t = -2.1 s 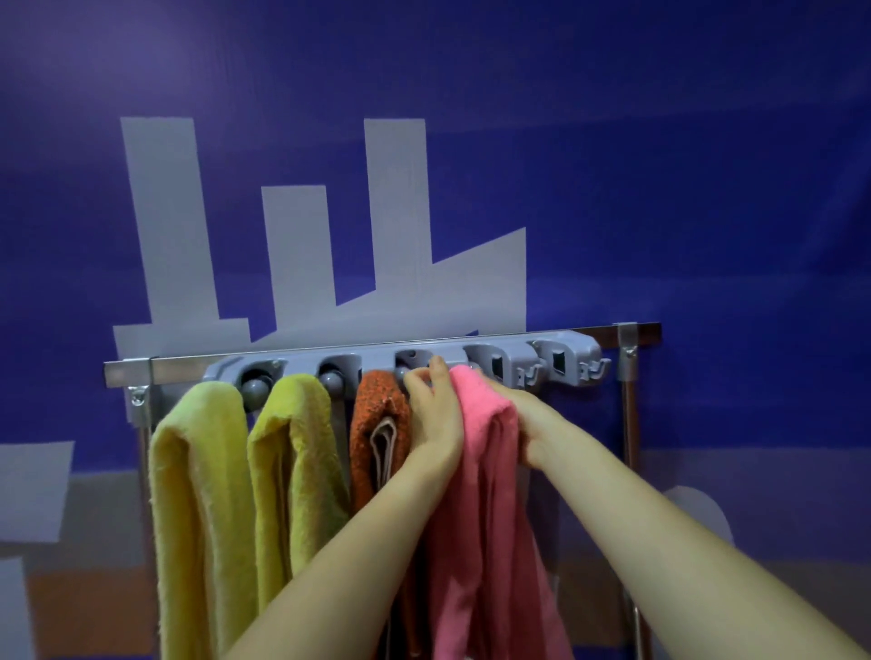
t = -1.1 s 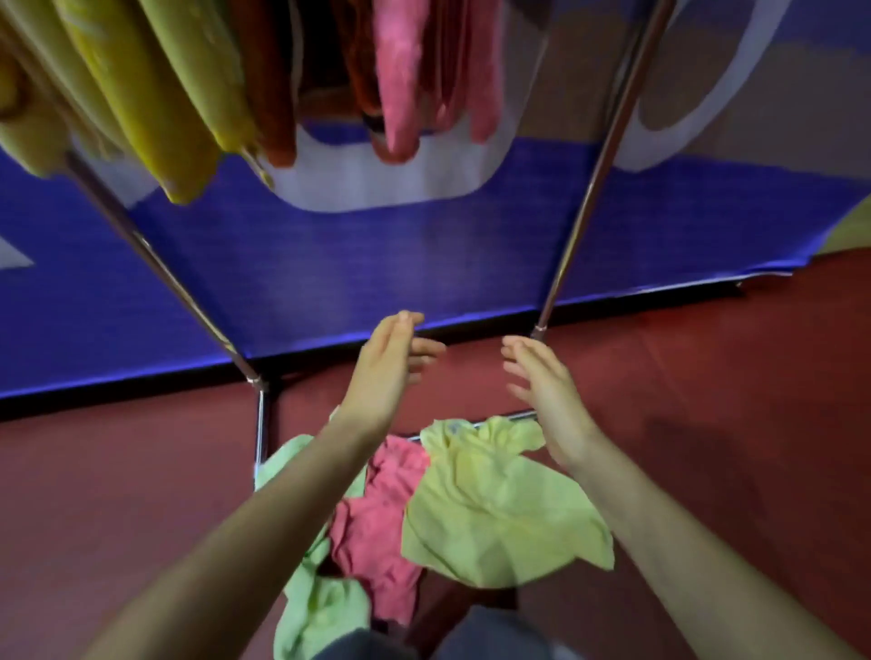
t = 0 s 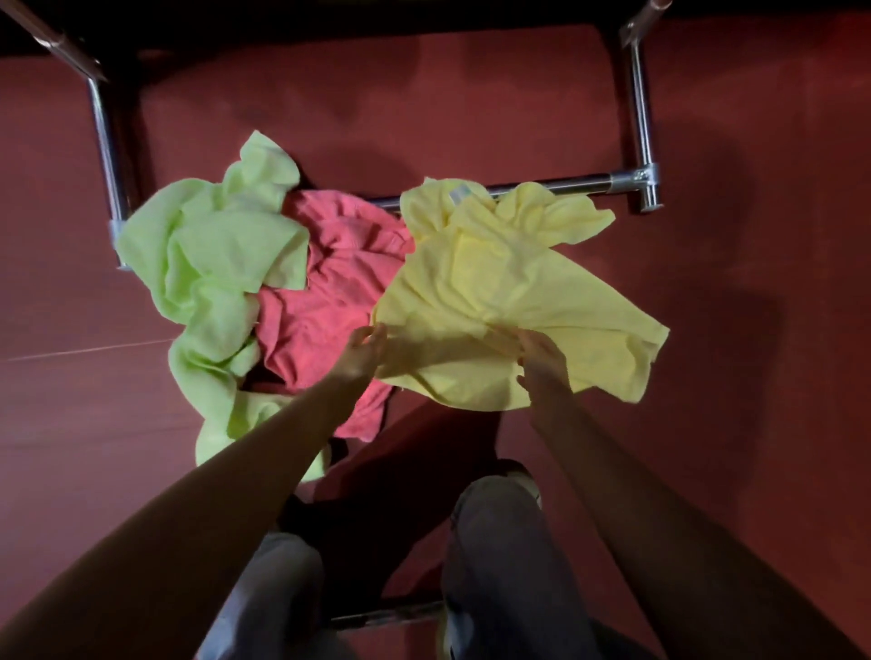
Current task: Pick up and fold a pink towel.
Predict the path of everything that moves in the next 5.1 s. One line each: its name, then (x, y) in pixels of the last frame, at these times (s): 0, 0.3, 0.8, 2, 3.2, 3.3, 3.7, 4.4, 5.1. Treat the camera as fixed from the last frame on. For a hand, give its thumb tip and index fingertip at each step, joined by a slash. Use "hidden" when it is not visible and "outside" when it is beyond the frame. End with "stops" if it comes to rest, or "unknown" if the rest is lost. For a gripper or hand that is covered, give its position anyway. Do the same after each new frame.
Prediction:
pale yellow towel: (506, 293) (506, 293) (501, 300) (607, 387) hidden hidden hidden hidden hidden
left hand: (383, 322)/(387, 327) (442, 333)/(430, 311) (443, 335)/(448, 334) unknown
right hand: (514, 333)/(502, 330) (593, 354)/(589, 352) (632, 338)/(625, 337) unknown

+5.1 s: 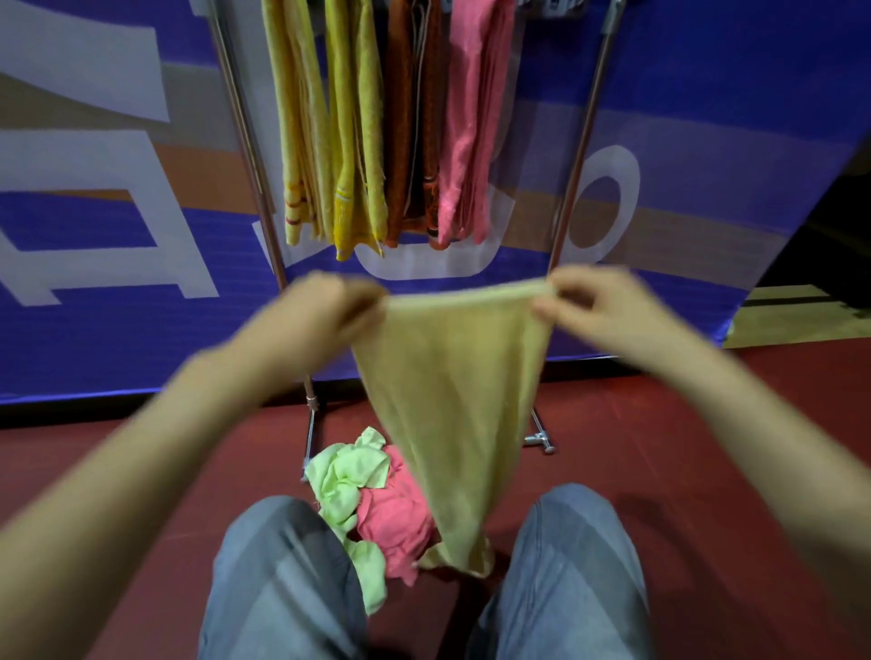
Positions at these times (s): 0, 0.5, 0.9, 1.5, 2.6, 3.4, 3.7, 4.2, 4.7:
pale yellow towel: (456, 408) (438, 376) (434, 394) (452, 472) (449, 402) (411, 404) (365, 391) (395, 479) (437, 508)
left hand: (390, 287)/(386, 287) (377, 199)/(377, 190) (364, 235)/(374, 236) (420, 366)/(432, 375) (406, 288)/(415, 280) (420, 176)/(424, 175) (338, 153)/(342, 157) (287, 317)/(276, 300) (452, 390)/(455, 423)
right hand: (529, 292)/(543, 306) (543, 208)/(545, 222) (530, 245)/(530, 222) (477, 364)/(489, 364) (464, 308)/(466, 306) (433, 486)/(420, 473) (421, 499)/(411, 497) (458, 467)/(453, 476) (440, 408)/(424, 419)

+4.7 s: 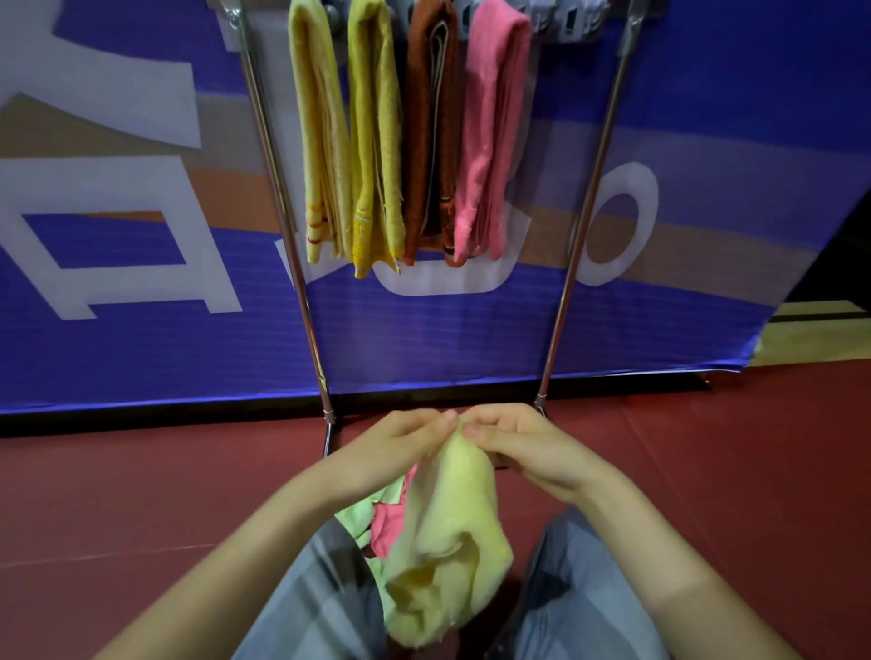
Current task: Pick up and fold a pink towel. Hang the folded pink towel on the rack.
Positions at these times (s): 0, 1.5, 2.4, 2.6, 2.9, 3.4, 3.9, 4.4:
pale yellow towel: (449, 531) (581, 203) (540, 159) (546, 180) (539, 134) (503, 258) stops
left hand: (465, 410)/(469, 443) (596, 59)/(604, 84) unknown
right hand: (454, 429)/(438, 439) (618, 79)/(589, 90) (563, 53)/(545, 59) (571, 57)/(557, 68) (575, 95)/(560, 93) (507, 403)/(494, 396) (456, 484)/(448, 484) (435, 505)/(433, 511)

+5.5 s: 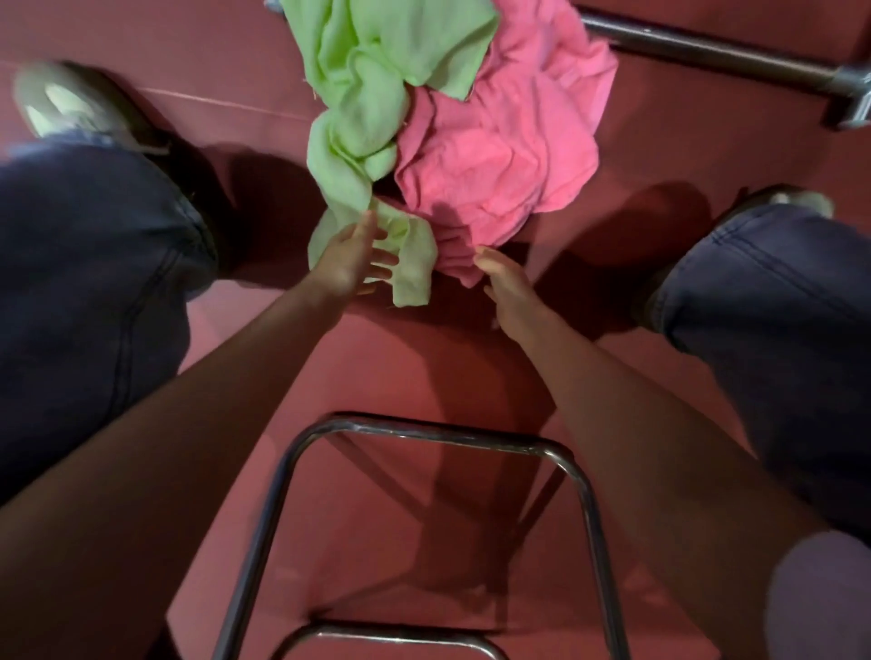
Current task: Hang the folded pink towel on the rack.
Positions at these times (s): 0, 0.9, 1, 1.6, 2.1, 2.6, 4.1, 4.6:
pink towel: (504, 136) (523, 294) (553, 349) (522, 637) outside outside (501, 610) (469, 632)

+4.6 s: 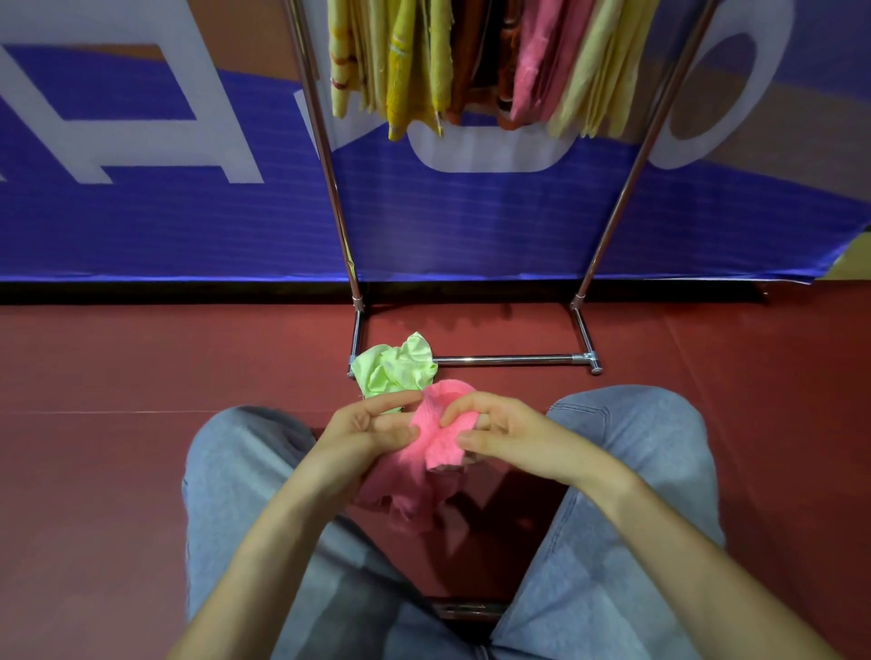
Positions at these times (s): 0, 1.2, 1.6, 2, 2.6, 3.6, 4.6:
pink towel: (425, 456) (425, 468) (427, 473) (436, 470) (430, 452) (424, 457) (422, 473)
left hand: (420, 437)/(433, 400) (449, 454)/(453, 377) (442, 456)/(453, 388) (445, 465)/(442, 433) (409, 435)/(425, 432) (411, 397)/(435, 416) (423, 428)/(442, 421)
right hand: (455, 440)/(441, 428) (428, 436)/(441, 424) (436, 444)/(446, 440) (438, 439)/(457, 445) (458, 400)/(441, 387) (419, 399)/(416, 423) (415, 409)/(417, 434)

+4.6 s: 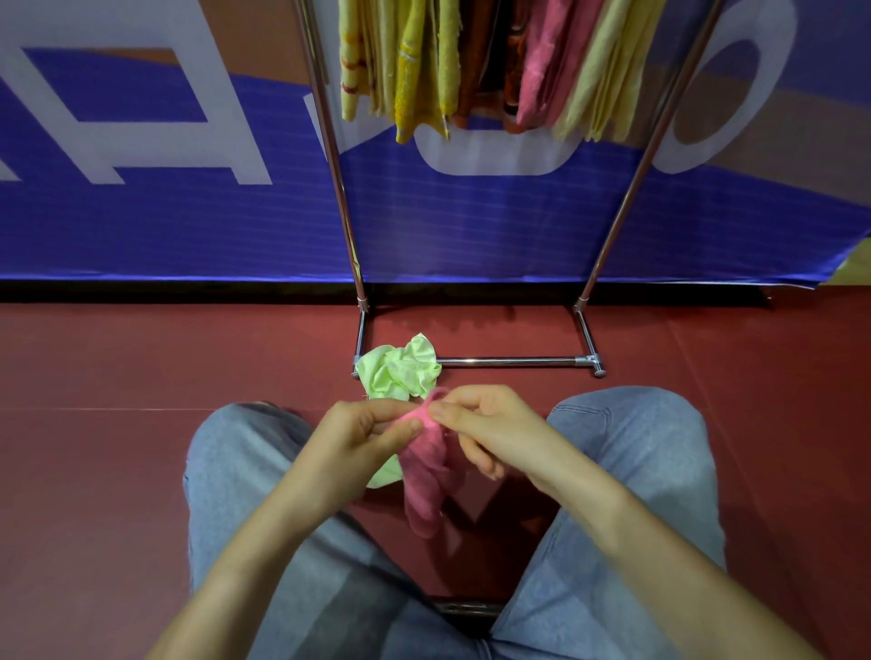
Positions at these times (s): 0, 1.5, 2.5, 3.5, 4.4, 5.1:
pink towel: (429, 465) (477, 331) (478, 437) (462, 466) (467, 477) (481, 433)
left hand: (430, 422)/(449, 415) (389, 169)/(382, 168) (461, 311)/(476, 337) (457, 370)/(469, 379) (462, 406)/(456, 411) (469, 357)/(486, 354)
right hand: (422, 404)/(424, 427) (591, 165)/(588, 173) (501, 312)/(510, 306) (499, 333)/(466, 341) (501, 411)/(491, 394) (490, 358)/(529, 304)

